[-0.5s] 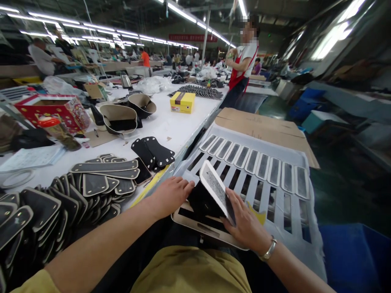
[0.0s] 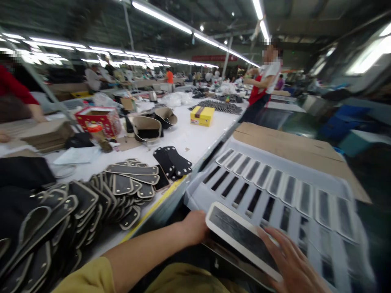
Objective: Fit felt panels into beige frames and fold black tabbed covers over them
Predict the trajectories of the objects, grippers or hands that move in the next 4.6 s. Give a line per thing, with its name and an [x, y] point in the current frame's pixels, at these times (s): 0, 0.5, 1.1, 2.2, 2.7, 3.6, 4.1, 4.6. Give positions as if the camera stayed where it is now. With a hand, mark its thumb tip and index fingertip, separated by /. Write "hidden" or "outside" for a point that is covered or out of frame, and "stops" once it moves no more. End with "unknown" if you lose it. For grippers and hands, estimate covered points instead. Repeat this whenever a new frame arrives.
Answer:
grey felt panel with white border and black divider: [243, 240] [232, 245] [226, 237] [224, 243] [218, 237] hidden hidden [220, 236]
black bag shell with beige lining: [222, 259] [221, 265] [219, 261] [219, 257] [210, 250] hidden hidden [212, 253]
right hand: [276, 270]/[263, 235] [266, 277]/[243, 255] [248, 263]/[236, 245] [259, 271]/[232, 252] [253, 268]/[234, 251] unknown

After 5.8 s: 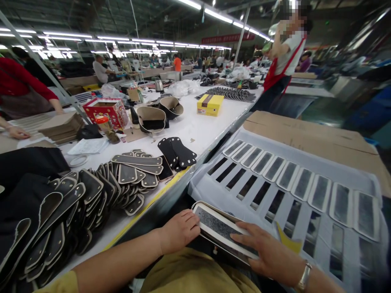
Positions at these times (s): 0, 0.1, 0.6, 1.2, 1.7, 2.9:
black bag shell with beige lining: [217, 250] [217, 251] [220, 249] [219, 242] [226, 251] [226, 247]
left hand: [196, 232]/[195, 233] [195, 234]/[193, 235] [195, 236]/[201, 227] [221, 253]/[234, 251] [220, 257]/[232, 252] [233, 270]/[263, 256]
right hand: [251, 260]/[231, 237] [254, 265]/[231, 240] [252, 266]/[230, 242] [249, 265]/[231, 239] [290, 225]/[277, 214] [280, 267]/[269, 242]

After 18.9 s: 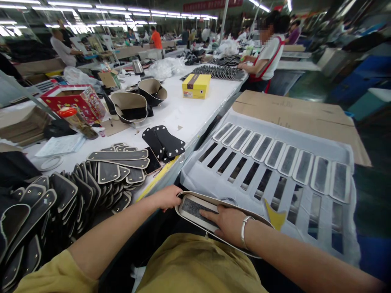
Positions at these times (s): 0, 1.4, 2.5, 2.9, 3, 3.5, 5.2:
grey felt panel with white border and black divider: [206, 215] [206, 218] [206, 217] [211, 216] [216, 218] [215, 222] [206, 215]
black bag shell with beige lining: [217, 228] [216, 233] [218, 230] [220, 231] [220, 232] [219, 236] [216, 237]
left hand: [181, 203]/[183, 204] [184, 204]/[179, 211] [192, 203]/[193, 193] [205, 255]/[209, 211] [202, 253]/[211, 214] [201, 245]/[212, 224] [197, 219]/[197, 210]
right hand: [216, 232]/[201, 210] [218, 232]/[201, 213] [219, 230]/[203, 210] [220, 229]/[208, 205] [225, 222]/[214, 199] [249, 232]/[251, 212] [214, 232]/[205, 209]

